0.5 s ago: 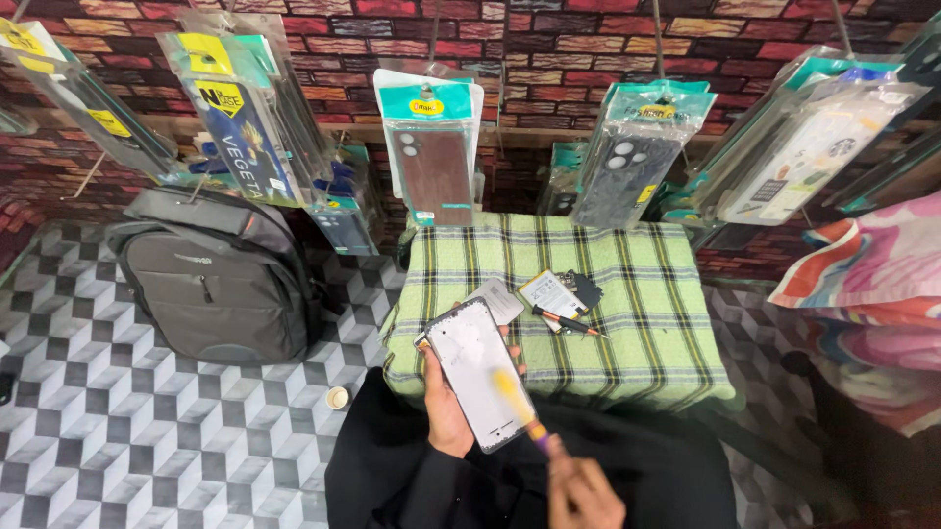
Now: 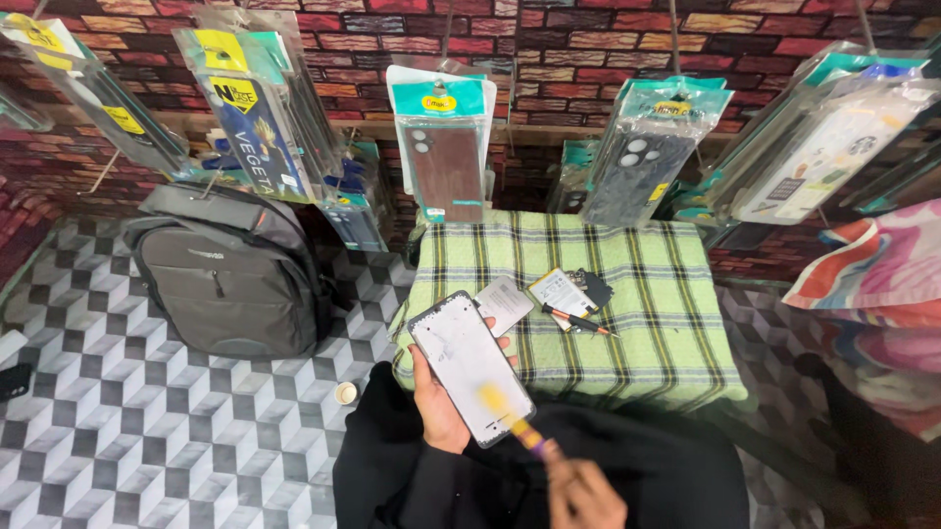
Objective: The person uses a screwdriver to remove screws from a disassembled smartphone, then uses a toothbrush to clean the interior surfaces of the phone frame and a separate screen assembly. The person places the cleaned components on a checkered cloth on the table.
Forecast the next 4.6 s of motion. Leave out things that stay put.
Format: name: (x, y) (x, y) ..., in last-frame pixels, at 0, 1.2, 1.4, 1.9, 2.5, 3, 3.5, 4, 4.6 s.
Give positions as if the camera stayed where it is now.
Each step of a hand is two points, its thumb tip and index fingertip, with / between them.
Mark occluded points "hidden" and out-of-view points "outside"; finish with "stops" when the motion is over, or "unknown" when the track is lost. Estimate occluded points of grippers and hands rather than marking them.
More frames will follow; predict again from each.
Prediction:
white smartphone frame: (470, 369) (448, 358) (442, 358) (477, 367) (578, 434) (565, 358) (515, 324) (475, 317) (479, 323)
yellow and purple toothbrush: (534, 439) (538, 445) (553, 434) (632, 391) (614, 443) (600, 354) (544, 293) (494, 284) (619, 279)
silver-backed phone screen assembly: (496, 309) (496, 309) (496, 309) (496, 309) (496, 309) (496, 309) (468, 332) (448, 328) (446, 333)
left hand: (408, 345)/(470, 312) (387, 353)/(437, 304) (378, 353)/(431, 306) (421, 339)/(490, 312) (560, 371)/(579, 382) (494, 342)/(498, 325) (479, 366)/(460, 320) (459, 363)/(430, 312) (431, 346)/(411, 311)
right hand: (556, 466)/(550, 448) (573, 468)/(568, 455) (580, 466)/(578, 455) (643, 437)/(643, 418) (615, 428)/(601, 410) (592, 373)/(592, 345) (540, 332)/(549, 295) (511, 326)/(510, 292) (645, 319)/(627, 297)

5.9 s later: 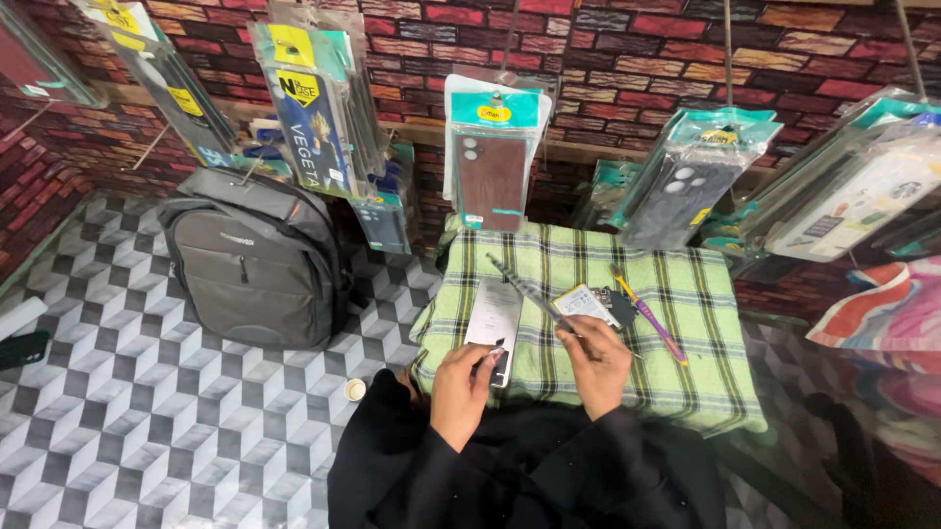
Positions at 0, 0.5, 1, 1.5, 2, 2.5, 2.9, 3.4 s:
white smartphone frame: (535, 298) (506, 312) (504, 314) (513, 308) stops
silver-backed phone screen assembly: (493, 329) (476, 332) (472, 330) (476, 324) stops
right hand: (561, 329)/(564, 313) (531, 357)/(529, 339) (529, 368)/(530, 348) (529, 376)/(531, 359) (529, 377)/(531, 361) (529, 377)/(533, 359) (533, 374)/(537, 355) (528, 379)/(533, 362)

